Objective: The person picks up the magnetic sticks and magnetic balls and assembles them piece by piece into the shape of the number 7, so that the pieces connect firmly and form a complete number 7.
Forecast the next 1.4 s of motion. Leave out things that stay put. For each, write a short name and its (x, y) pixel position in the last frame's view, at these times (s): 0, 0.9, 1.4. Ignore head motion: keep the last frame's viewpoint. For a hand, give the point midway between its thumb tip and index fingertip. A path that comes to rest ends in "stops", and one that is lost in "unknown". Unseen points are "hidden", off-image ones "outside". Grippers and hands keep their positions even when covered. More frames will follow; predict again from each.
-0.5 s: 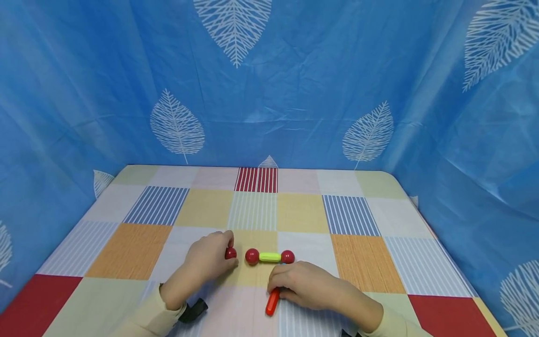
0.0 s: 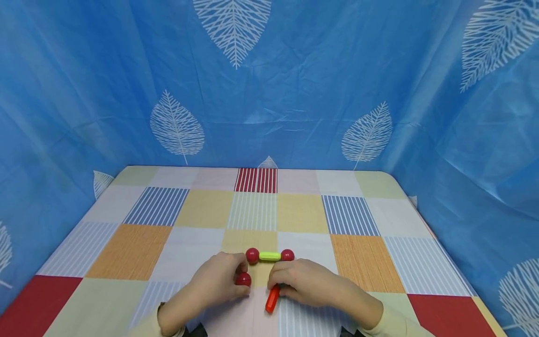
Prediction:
red magnetic ball: (243, 279) (259, 303) (261, 300)
red magnetic stick: (273, 299) (272, 285) (272, 284)
left hand: (249, 286) (261, 310) (264, 306)
right hand: (276, 295) (275, 281) (277, 280)

